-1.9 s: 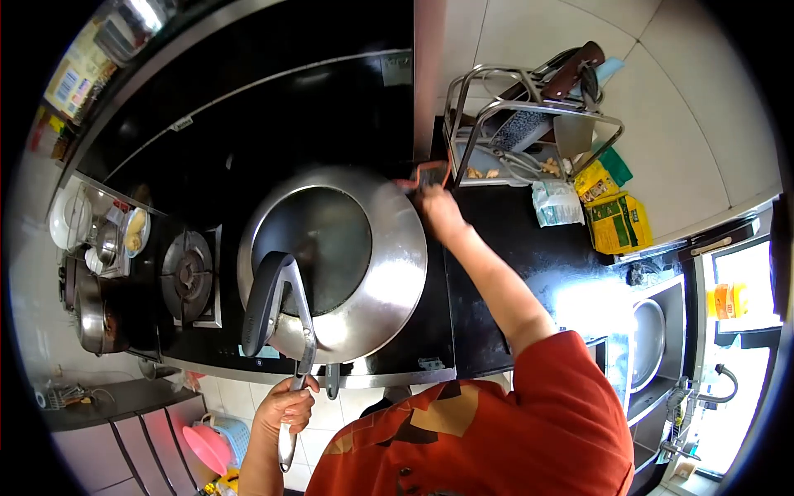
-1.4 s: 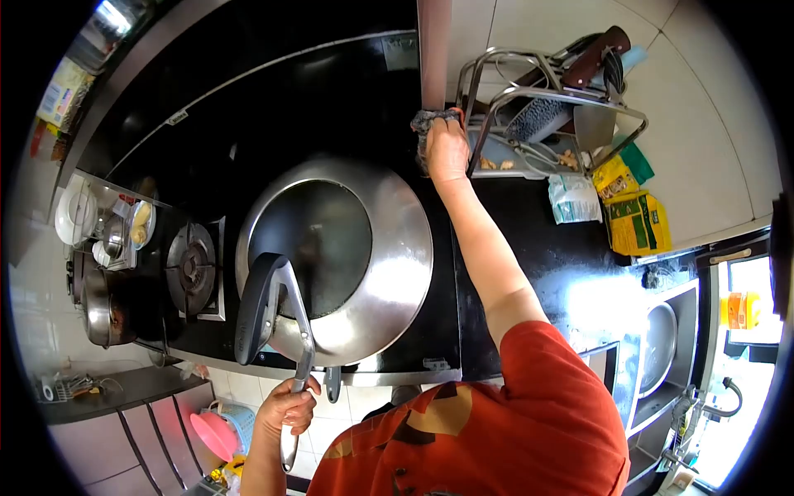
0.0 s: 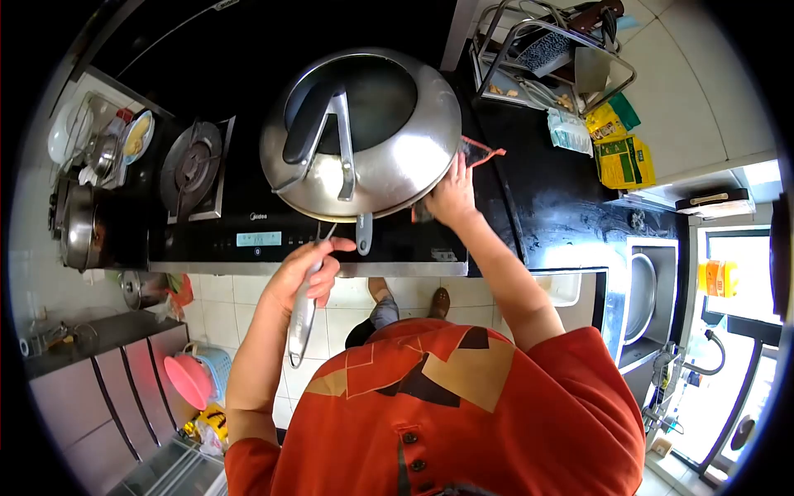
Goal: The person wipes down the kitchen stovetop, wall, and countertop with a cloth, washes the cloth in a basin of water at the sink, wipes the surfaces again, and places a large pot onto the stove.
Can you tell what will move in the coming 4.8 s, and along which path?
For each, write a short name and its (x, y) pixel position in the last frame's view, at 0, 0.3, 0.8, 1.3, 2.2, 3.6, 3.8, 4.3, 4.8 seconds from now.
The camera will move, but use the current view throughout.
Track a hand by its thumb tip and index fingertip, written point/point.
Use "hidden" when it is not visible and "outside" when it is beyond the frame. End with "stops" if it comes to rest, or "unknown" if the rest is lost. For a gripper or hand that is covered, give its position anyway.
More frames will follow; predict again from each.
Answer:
grey cloth with orange trim: (462, 164) (441, 227) (440, 231) (481, 246) (437, 57) (559, 199) (622, 257) (545, 221) (512, 269)
long thin black strip: (504, 198) (504, 198) (510, 195) (497, 181) (501, 149) (475, 171) stops
left hand: (323, 240)/(349, 248) (332, 259)/(360, 266) (531, 228)/(511, 223) (515, 211)/(503, 217) (514, 181)/(512, 165) (482, 212)/(470, 191) (492, 211)/(477, 189) (498, 222)/(488, 199) (414, 316)/(410, 297)
right hand: (421, 194)/(433, 159) (424, 266)/(430, 232) (432, 275)/(435, 241) (466, 280)/(464, 254) (432, 78)/(431, 59) (560, 213)/(569, 196) (618, 271)/(623, 264) (554, 238)/(558, 221) (519, 288)/(515, 274)

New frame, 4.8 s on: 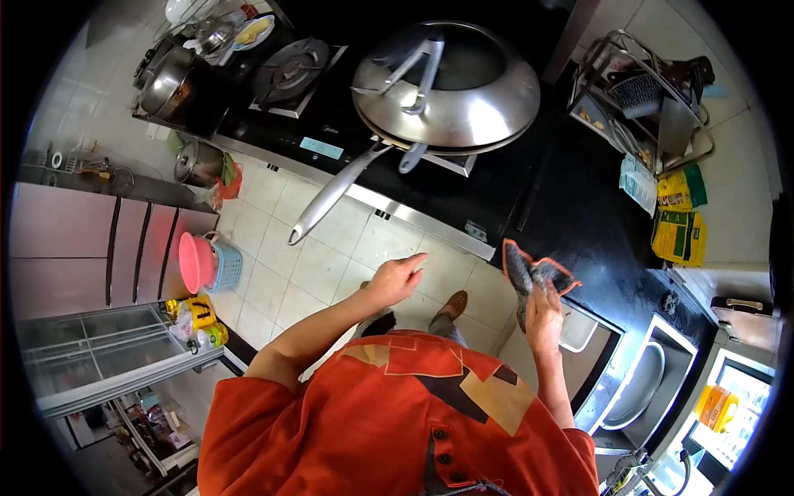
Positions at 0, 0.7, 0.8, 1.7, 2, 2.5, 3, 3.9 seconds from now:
grey cloth with orange trim: (533, 275) (426, 229) (397, 231) (229, 151) (208, 145) (195, 133) (178, 102) (164, 111)
left hand: (423, 272)/(428, 254) (242, 274)/(243, 270) (235, 270)/(237, 268) (198, 197)/(200, 196) (185, 175)/(188, 174) (146, 134)/(152, 135) (135, 107)/(138, 105) (158, 69)/(157, 75)
right hand: (533, 296)/(535, 282) (429, 215)/(444, 222) (406, 207)/(422, 212) (225, 153)/(234, 150) (204, 146)/(212, 143) (194, 128)/(203, 120) (177, 87)/(186, 82) (168, 93)/(169, 93)

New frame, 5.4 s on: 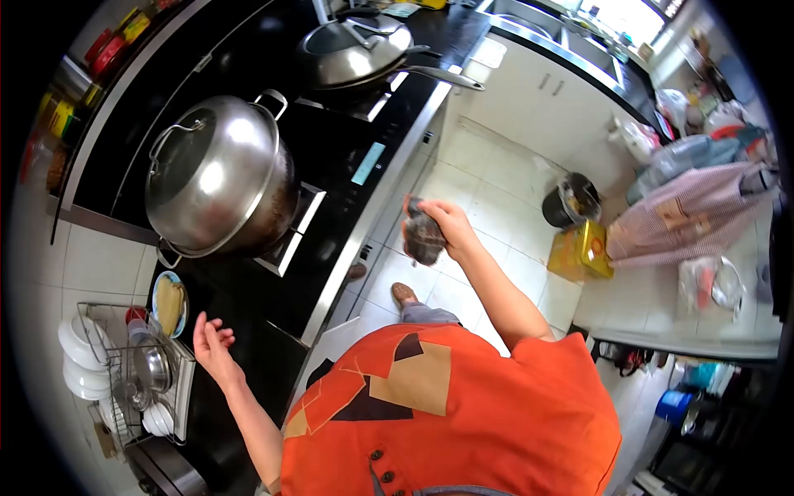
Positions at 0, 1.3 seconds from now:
grey cloth with orange trim: (422, 233) (586, 207)
left hand: (207, 321)/(200, 310) (541, 181)/(535, 174)
right hand: (424, 204)/(417, 206) (594, 193)/(588, 191)

